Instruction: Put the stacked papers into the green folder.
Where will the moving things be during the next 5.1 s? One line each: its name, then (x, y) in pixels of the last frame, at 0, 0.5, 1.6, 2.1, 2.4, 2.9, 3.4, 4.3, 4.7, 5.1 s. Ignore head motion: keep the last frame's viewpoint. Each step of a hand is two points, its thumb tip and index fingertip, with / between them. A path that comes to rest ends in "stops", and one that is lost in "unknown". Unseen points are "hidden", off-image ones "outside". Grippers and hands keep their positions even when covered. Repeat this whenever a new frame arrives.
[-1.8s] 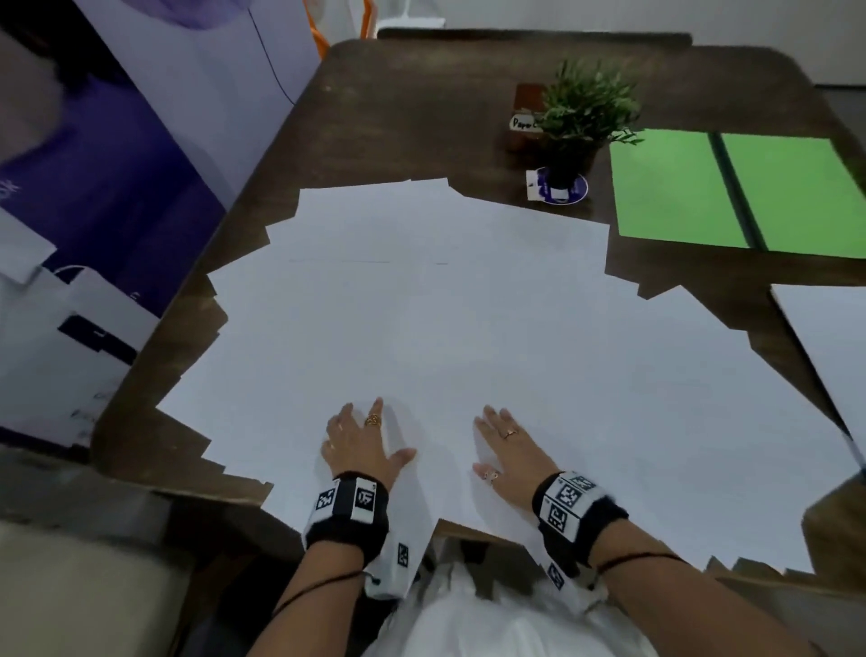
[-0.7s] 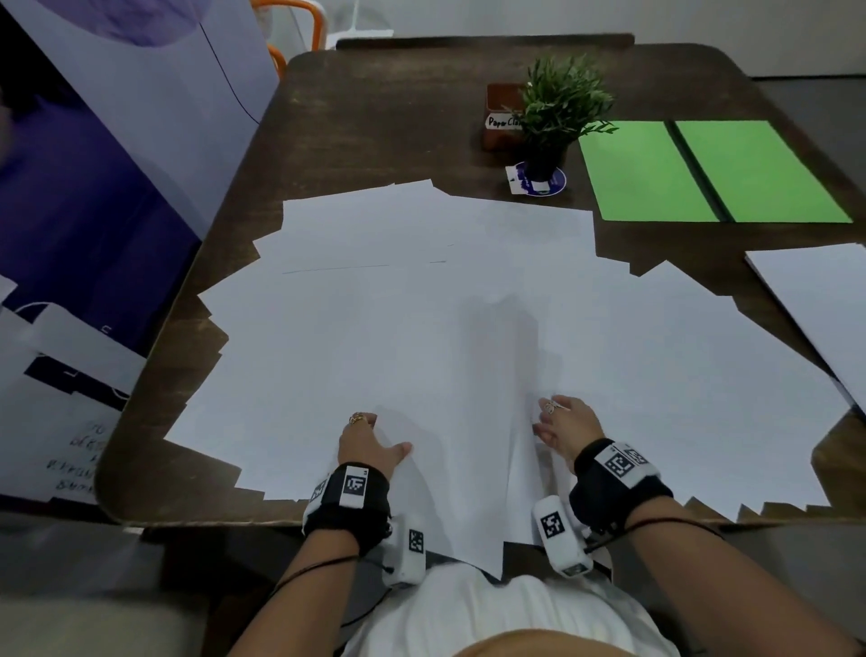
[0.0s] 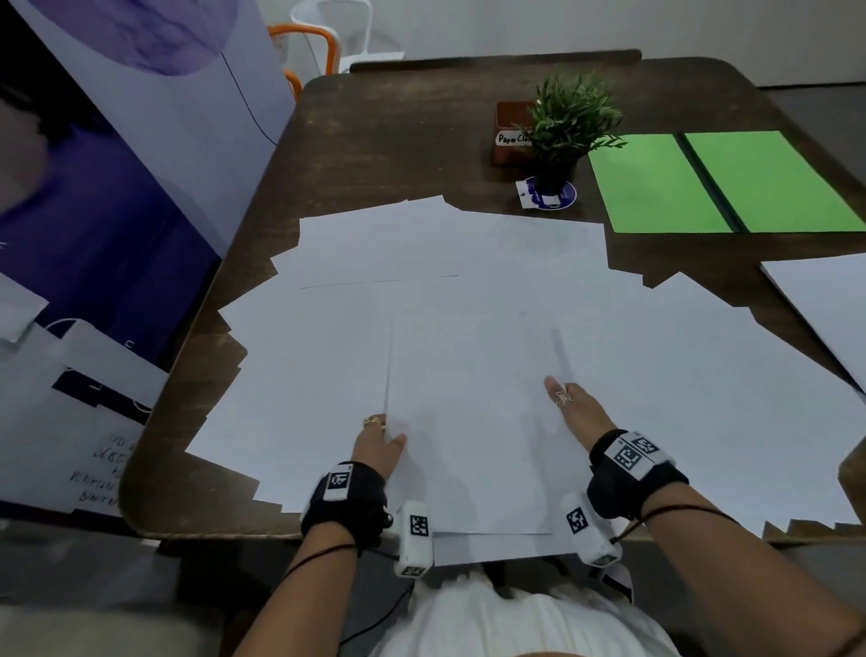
bunch of white paper sheets: (474, 427) (534, 390) (545, 390) (548, 389) (541, 388) (500, 409) (521, 374) (729, 300) (770, 277) outside
left hand: (401, 434)/(392, 426) (429, 468)/(380, 387) (440, 499)/(409, 419) (449, 462)/(405, 408) (417, 451)/(403, 396) (535, 457)/(510, 437) (476, 366)/(447, 347) (657, 289)/(624, 271) (678, 299)/(669, 269) (811, 302)/(780, 281)
right hand: (544, 383)/(556, 387) (579, 405)/(598, 389) (587, 407)/(600, 401) (591, 407)/(602, 399) (609, 398)/(627, 380) (543, 378)/(555, 382) (601, 376)/(590, 356) (755, 341)/(790, 310) (808, 342)/(833, 311) outside

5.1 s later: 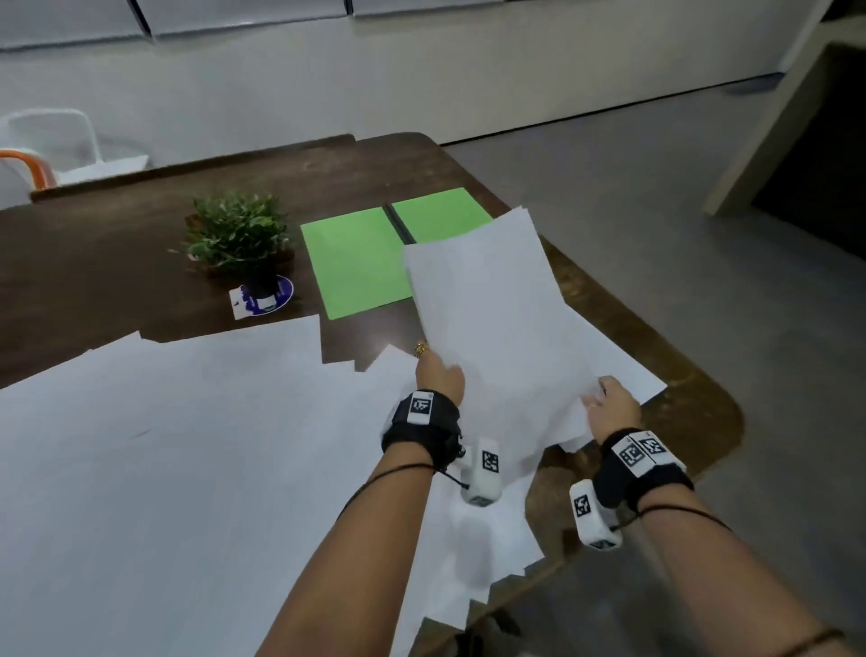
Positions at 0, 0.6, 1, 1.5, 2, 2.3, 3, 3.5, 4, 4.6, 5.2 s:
bunch of white paper sheets: (501, 332) (549, 352) hidden hidden hidden hidden hidden hidden hidden hidden hidden
bunch of white paper sheets: hidden hidden (451, 463) (422, 461) (437, 468) (416, 447) (385, 365) (386, 346) (342, 253) (317, 358) (345, 382)
left hand: (449, 367)/(430, 350) (519, 377)/(472, 337) (441, 507)/(384, 430) (437, 486)/(370, 437) (411, 462)/(372, 437) (359, 451)/(311, 452) (263, 338)/(214, 294) (229, 344)/(222, 335) (118, 234)/(92, 206) (94, 321)/(74, 296) (155, 398)/(137, 385)
right hand: (591, 399)/(593, 389) (603, 363)/(612, 342) (492, 441)/(491, 408) (437, 485)/(442, 432) (475, 472)/(473, 423) (469, 453)/(466, 403) (467, 383)/(463, 339) (457, 363)/(462, 312) (425, 290)/(433, 232) (423, 324)/(427, 284) (448, 336)/(453, 328)

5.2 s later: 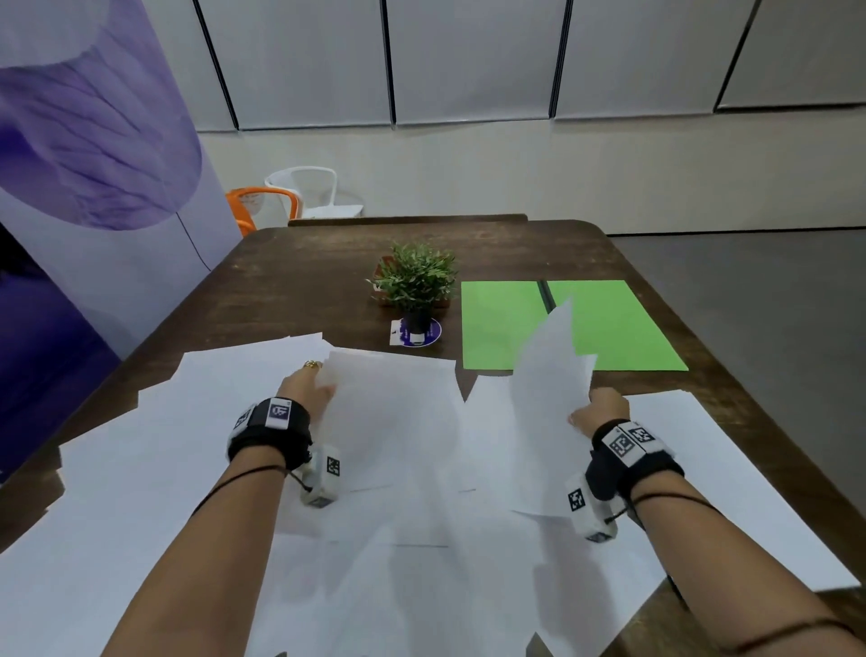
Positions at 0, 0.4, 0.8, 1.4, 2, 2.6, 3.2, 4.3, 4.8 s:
bunch of white paper sheets: (467, 427) (470, 373) (450, 427) (478, 392) (453, 396) (464, 380) (463, 351) (477, 398) (478, 391)
left hand: (328, 386)/(319, 372) (316, 378)/(310, 372) (333, 368)/(332, 333) (380, 370)/(354, 362) (373, 341)/(358, 285) (451, 343)/(405, 324) (315, 259)/(370, 276) (416, 367)/(402, 355) (417, 389)/(404, 380)
right hand: (577, 418)/(583, 412) (545, 351)/(544, 341) (549, 433)/(556, 411) (546, 425)/(553, 404) (567, 413)/(560, 410) (499, 369)/(514, 365) (530, 353)/(531, 343) (518, 382)/(532, 352) (531, 401)/(529, 368)

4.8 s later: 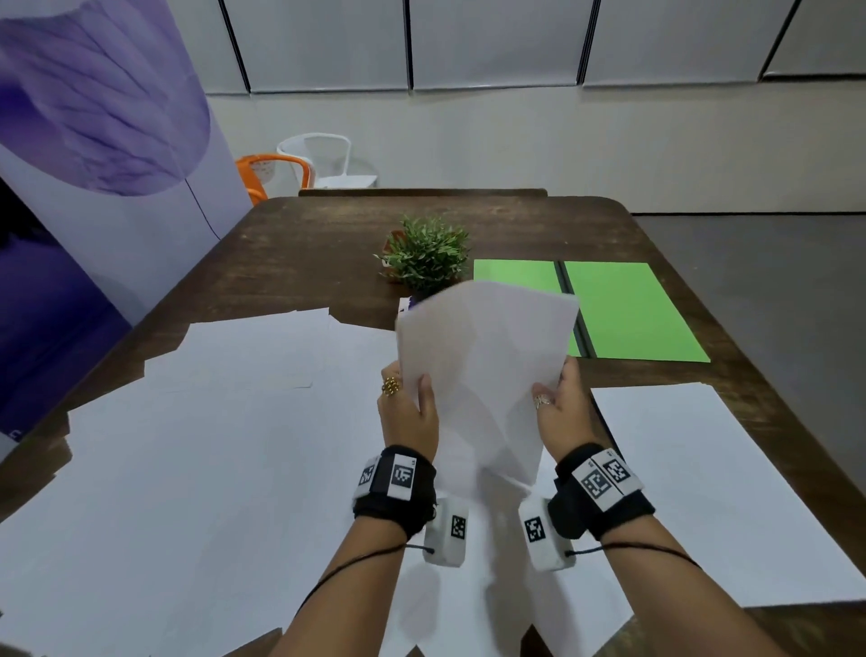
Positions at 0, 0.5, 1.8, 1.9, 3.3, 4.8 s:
bunch of white paper sheets: (484, 379) (518, 373) hidden hidden hidden hidden
bunch of white paper sheets: hidden hidden (507, 522) (496, 521) (444, 513) (410, 449)
left hand: (421, 375)/(407, 364) (446, 434)/(455, 432) (456, 573)/(420, 486) (457, 572)/(417, 490) (389, 564)/(394, 489) (371, 487)/(316, 431)
right hand: (541, 392)/(540, 358) (580, 446)/(573, 438) (542, 526)/(562, 486) (517, 535)/(548, 487) (463, 510)/(481, 506) (473, 453)/(473, 427)

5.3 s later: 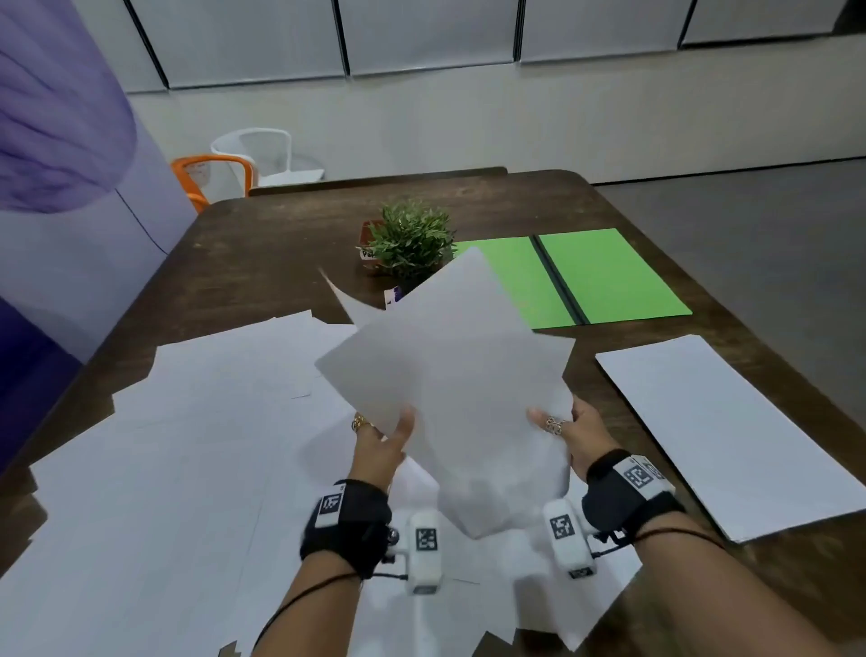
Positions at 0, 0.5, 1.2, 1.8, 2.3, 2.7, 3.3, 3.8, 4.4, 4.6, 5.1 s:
bunch of white paper sheets: (460, 386) (505, 474) (495, 473) (507, 436) (491, 334) (490, 333) (505, 369) (520, 369) (546, 361) (577, 330) (683, 377)
left hand: (416, 405)/(394, 406) (448, 469)/(440, 479) (428, 458)/(414, 465) (457, 435)/(440, 433) (422, 367)/(422, 356) (419, 341)/(406, 324) (449, 359)/(422, 335) (461, 354)/(437, 335) (482, 398)/(469, 382) (535, 378)/(513, 361) (663, 416)/(615, 378)
right hand: (521, 405)/(528, 395) (559, 463)/(566, 466) (561, 490)/(561, 471) (586, 486)/(596, 485) (540, 404)/(546, 377) (532, 349)/(544, 331) (540, 379)/(571, 340) (562, 374)/(587, 327) (589, 431)/(584, 426) (633, 413)/(635, 405) (801, 436)/(787, 415)

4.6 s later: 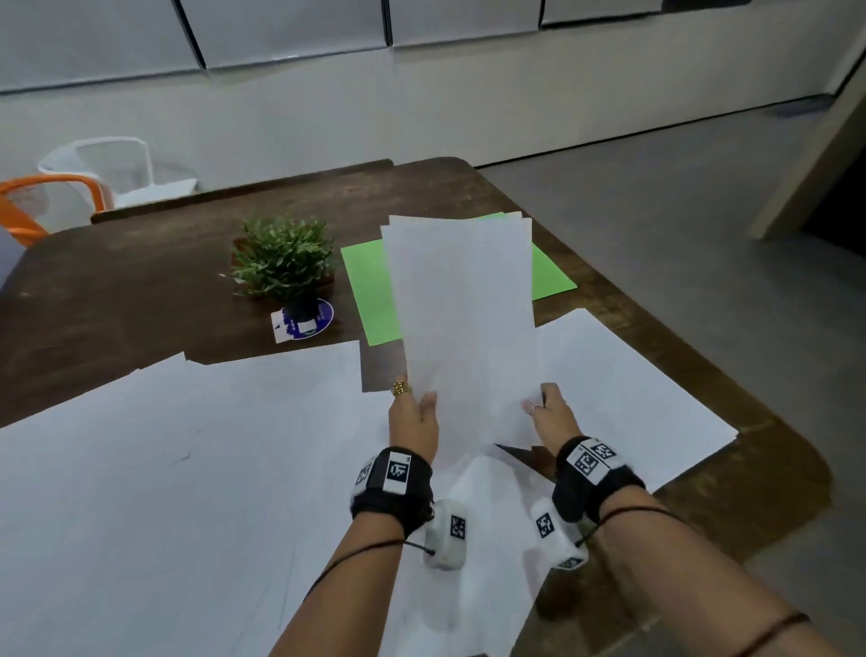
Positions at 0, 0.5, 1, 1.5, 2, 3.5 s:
bunch of white paper sheets: (464, 332) (571, 357) (598, 397) (548, 399) (550, 394) hidden
stack of white paper: (629, 393) (629, 393) (629, 393) (629, 393) (617, 366) (651, 343)
left hand: (429, 391)/(405, 375) (557, 400)/(511, 369) (558, 412)/(501, 390) (432, 512)/(397, 455) (541, 448)/(488, 394) (555, 393)/(547, 403)
right hand: (529, 404)/(531, 394) (672, 392)/(660, 374) (625, 417)/(647, 377) (568, 449)/(596, 411) (603, 400)/(660, 396) (622, 361)/(643, 375)

